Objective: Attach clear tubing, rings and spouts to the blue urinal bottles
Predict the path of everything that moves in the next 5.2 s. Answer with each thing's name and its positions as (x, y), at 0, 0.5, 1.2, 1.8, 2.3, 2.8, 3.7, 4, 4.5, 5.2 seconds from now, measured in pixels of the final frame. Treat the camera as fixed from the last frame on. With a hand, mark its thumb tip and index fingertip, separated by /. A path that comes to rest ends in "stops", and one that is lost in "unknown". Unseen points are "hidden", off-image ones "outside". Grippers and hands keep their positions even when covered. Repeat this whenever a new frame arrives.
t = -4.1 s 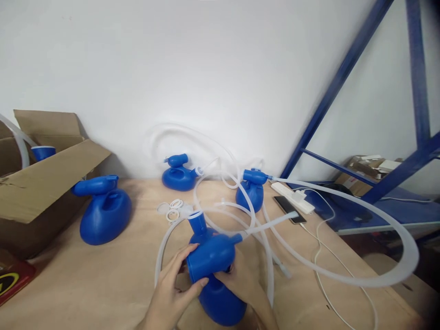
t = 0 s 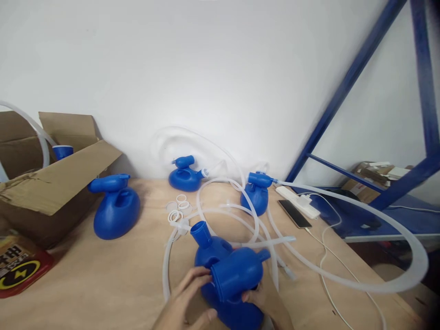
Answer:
blue urinal bottle: (223, 275) (189, 253) (142, 212) (147, 197) stops
blue funnel spout: (238, 272) (188, 272) (126, 195) (118, 190) (114, 196) stops
blue urinal bottle: (117, 213) (117, 213) (105, 214) (97, 211) stops
blue urinal bottle: (255, 199) (255, 199) (255, 199) (255, 199) (255, 199) (255, 199) (255, 199) (260, 192) (239, 265) (229, 266)
blue funnel spout: (261, 180) (261, 180) (261, 180) (261, 180) (261, 180) (261, 180) (259, 178) (269, 175) (239, 236) (230, 243)
clear plastic tube: (227, 182) (227, 182) (221, 248) (229, 257) (227, 235) (227, 226) (227, 219) stops
clear plastic tube: (168, 252) (168, 252) (168, 252) (168, 252) (176, 245) (187, 231) (183, 234) stops
clear plastic tube: (421, 258) (421, 258) (421, 258) (421, 258) (421, 258) (421, 258) (370, 211) (365, 210) (371, 257) (382, 249)
translucent white cap: hidden hidden hidden hidden hidden hidden hidden (258, 172) (220, 234) (211, 235)
right hand: (237, 291)/(237, 249) (168, 296)/(195, 257) (211, 260)/(214, 244) (240, 259)/(231, 255) unknown

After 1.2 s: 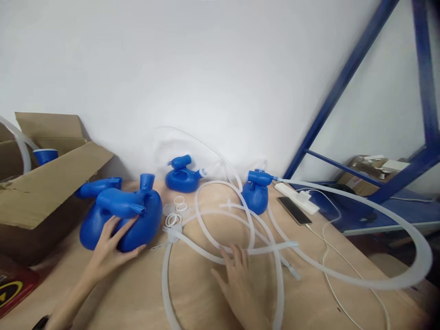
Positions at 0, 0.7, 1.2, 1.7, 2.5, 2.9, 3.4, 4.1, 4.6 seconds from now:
blue urinal bottle: (137, 220) (142, 202) stops
blue funnel spout: (118, 203) (110, 197) (105, 203) stops
blue urinal bottle: (95, 225) (87, 221) (88, 224) stops
blue urinal bottle: (255, 198) (255, 198) (255, 198) (255, 198) (256, 198) (261, 191) (243, 270) (233, 273) (233, 275)
blue funnel spout: (260, 178) (260, 178) (260, 178) (260, 178) (258, 177) (270, 173) (243, 241) (233, 249) (234, 253)
clear plastic tube: (223, 252) (232, 261) (229, 237) (228, 227) (227, 220) stops
clear plastic tube: (166, 257) (166, 257) (175, 253) (186, 238) (184, 248) stops
clear plastic tube: (424, 254) (424, 254) (424, 254) (424, 254) (373, 207) (368, 207) (384, 260) (398, 252) (391, 250)
translucent white cap: hidden hidden hidden hidden hidden (258, 171) (222, 239) (213, 240) (190, 223)
left hand: (141, 239)/(135, 217) (133, 217)/(127, 202) (176, 284)/(176, 265) (193, 258)/(195, 248) unknown
right hand: (214, 266)/(216, 248) (244, 264)/(235, 260) unknown

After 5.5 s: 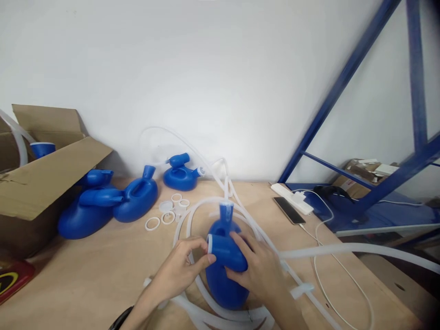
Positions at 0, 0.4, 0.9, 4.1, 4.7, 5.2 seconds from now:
blue urinal bottle: (227, 272) (229, 270) (231, 271) (233, 263) stops
blue funnel spout: (228, 251) (238, 255) (230, 262) (130, 243) (215, 242) (236, 236)
clear plastic tube: (378, 249) (388, 249) (396, 237) (344, 255) stops
white plastic ring: (210, 244) (163, 217) (168, 219) stops
left hand: (216, 252)/(207, 260) (179, 215)/(172, 221) (209, 270)/(209, 237) (131, 250)/(122, 236) (214, 247)/(211, 229) (208, 214)/(212, 204)
right hand: (231, 259)/(228, 233) (241, 260)/(240, 234) (236, 269)/(233, 244) (269, 277)/(256, 258) (233, 273)/(239, 254) (237, 276)/(237, 257)

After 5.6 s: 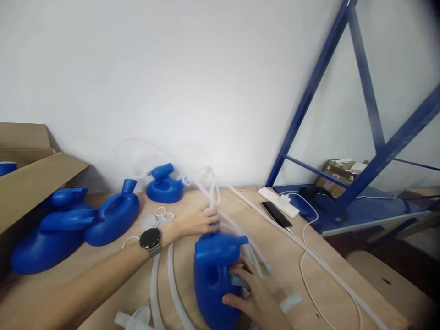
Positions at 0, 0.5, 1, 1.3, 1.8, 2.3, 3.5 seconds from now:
blue funnel spout: (219, 250) (219, 252) (220, 253) (217, 258) (217, 256) (220, 261) (223, 254)
clear plastic tube: (320, 259) (312, 251) (310, 250) (311, 251) (314, 244) stops
white plastic ring: hidden hidden hidden (205, 216) (207, 217) (201, 220) (157, 212)
left hand: (213, 226)/(219, 228) (218, 227)/(218, 227) (210, 218)/(214, 217) (205, 202)/(206, 205) (212, 211)/(205, 214) (212, 221)/(198, 219) (160, 218)/(155, 223)
right hand: (221, 299)/(222, 277) (223, 300)/(223, 278) (228, 294)/(225, 277) (230, 299)/(227, 281) (230, 297)/(228, 280) (226, 319)/(234, 279) (232, 298)/(232, 270)

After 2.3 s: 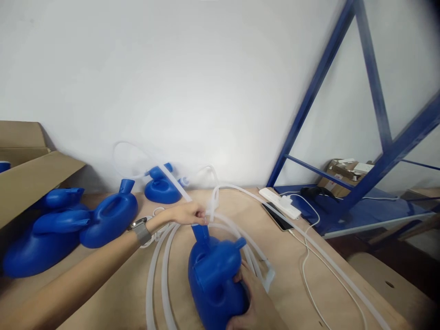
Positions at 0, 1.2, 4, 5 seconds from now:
clear plastic tube: (316, 247) (316, 247) (296, 255) (300, 263)
white plastic ring: (199, 223) (155, 214) (140, 228) (140, 228)
left hand: (210, 224)/(196, 221) (157, 220)/(152, 225) (154, 270)/(160, 256) (166, 274)/(169, 256)
right hand: (224, 327)/(233, 284) (231, 306)/(230, 275) unknown

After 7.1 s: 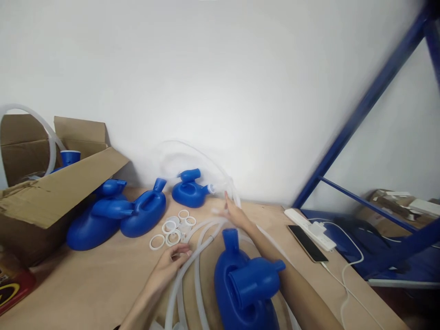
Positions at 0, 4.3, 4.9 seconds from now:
blue urinal bottle: (189, 193) (242, 189) (253, 216)
clear plastic tube: (276, 246) (328, 294) (328, 294)
clear plastic tube: (199, 151) (231, 115) (211, 144)
left hand: (190, 252)/(190, 247) (178, 270)/(188, 249) (219, 187)/(210, 185)
right hand: (219, 212)/(223, 192) (271, 197)/(270, 183) (291, 230)/(282, 205)

